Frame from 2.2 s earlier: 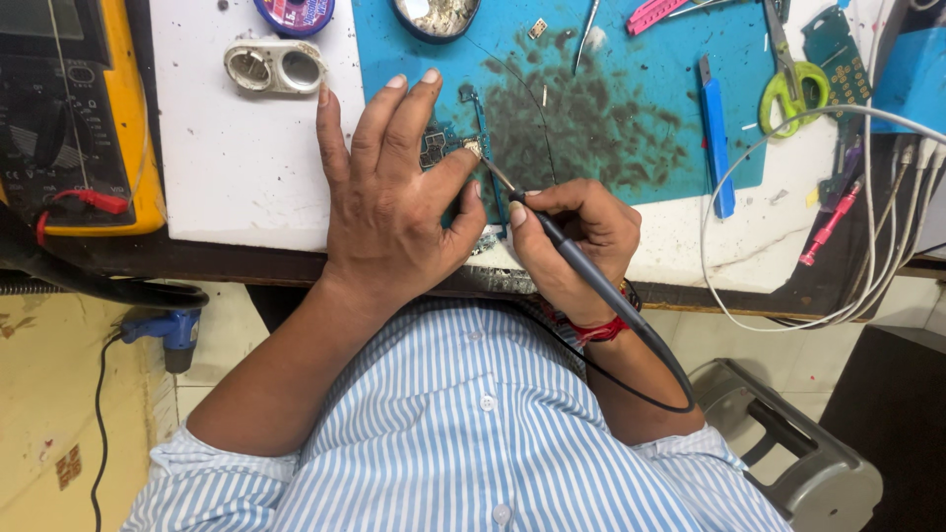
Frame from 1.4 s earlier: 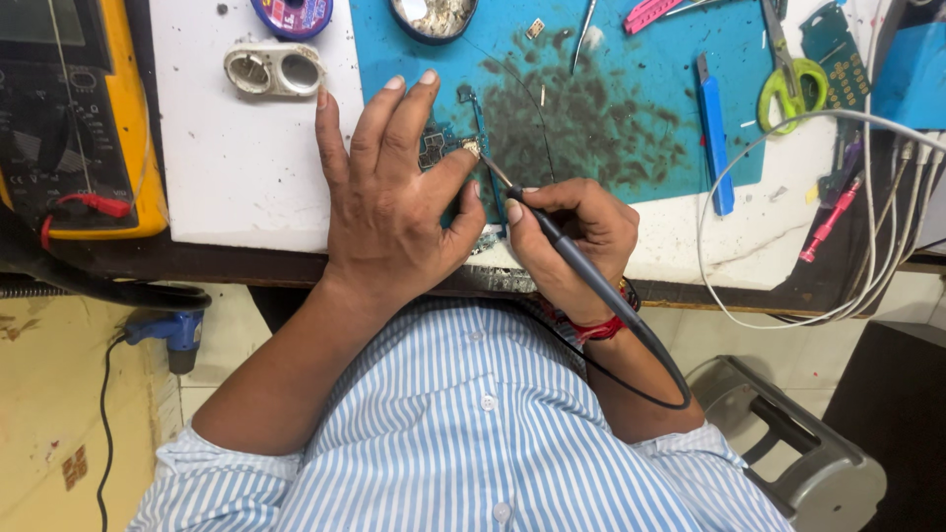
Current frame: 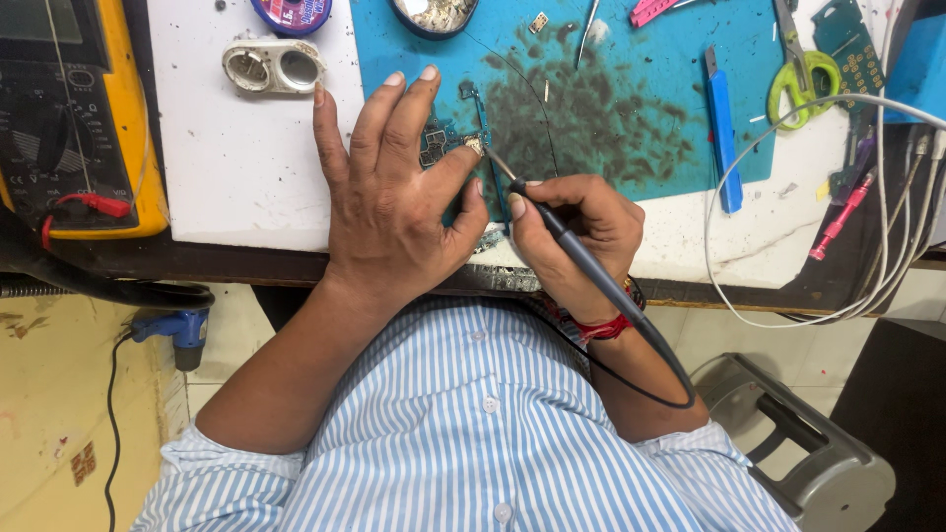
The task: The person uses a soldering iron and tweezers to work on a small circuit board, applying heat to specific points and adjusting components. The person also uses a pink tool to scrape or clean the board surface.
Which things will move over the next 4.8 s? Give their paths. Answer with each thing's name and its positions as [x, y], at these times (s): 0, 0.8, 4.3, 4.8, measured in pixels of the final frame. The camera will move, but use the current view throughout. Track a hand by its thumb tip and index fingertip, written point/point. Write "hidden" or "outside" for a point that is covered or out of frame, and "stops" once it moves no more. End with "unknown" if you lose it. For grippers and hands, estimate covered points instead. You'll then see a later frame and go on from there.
left hand: [472, 187]/[462, 167] [472, 187]/[462, 167] [444, 197]/[439, 154] [449, 198]/[442, 152]

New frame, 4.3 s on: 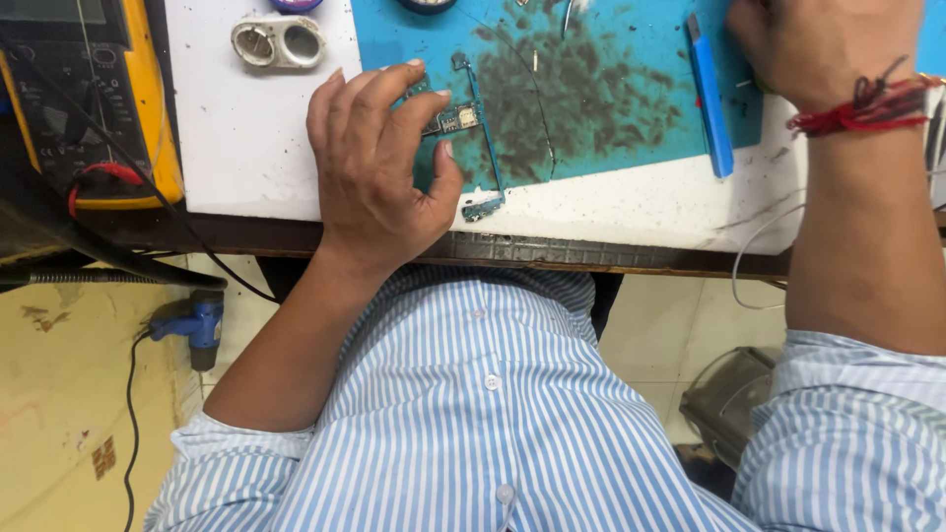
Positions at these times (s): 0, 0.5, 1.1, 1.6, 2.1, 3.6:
metal tweezers: hidden [741, 31] [612, 123] [572, 149] [573, 157] [568, 151]
left hand: [447, 147]/[441, 101] [452, 151]/[444, 104] [461, 155]/[459, 135] stops

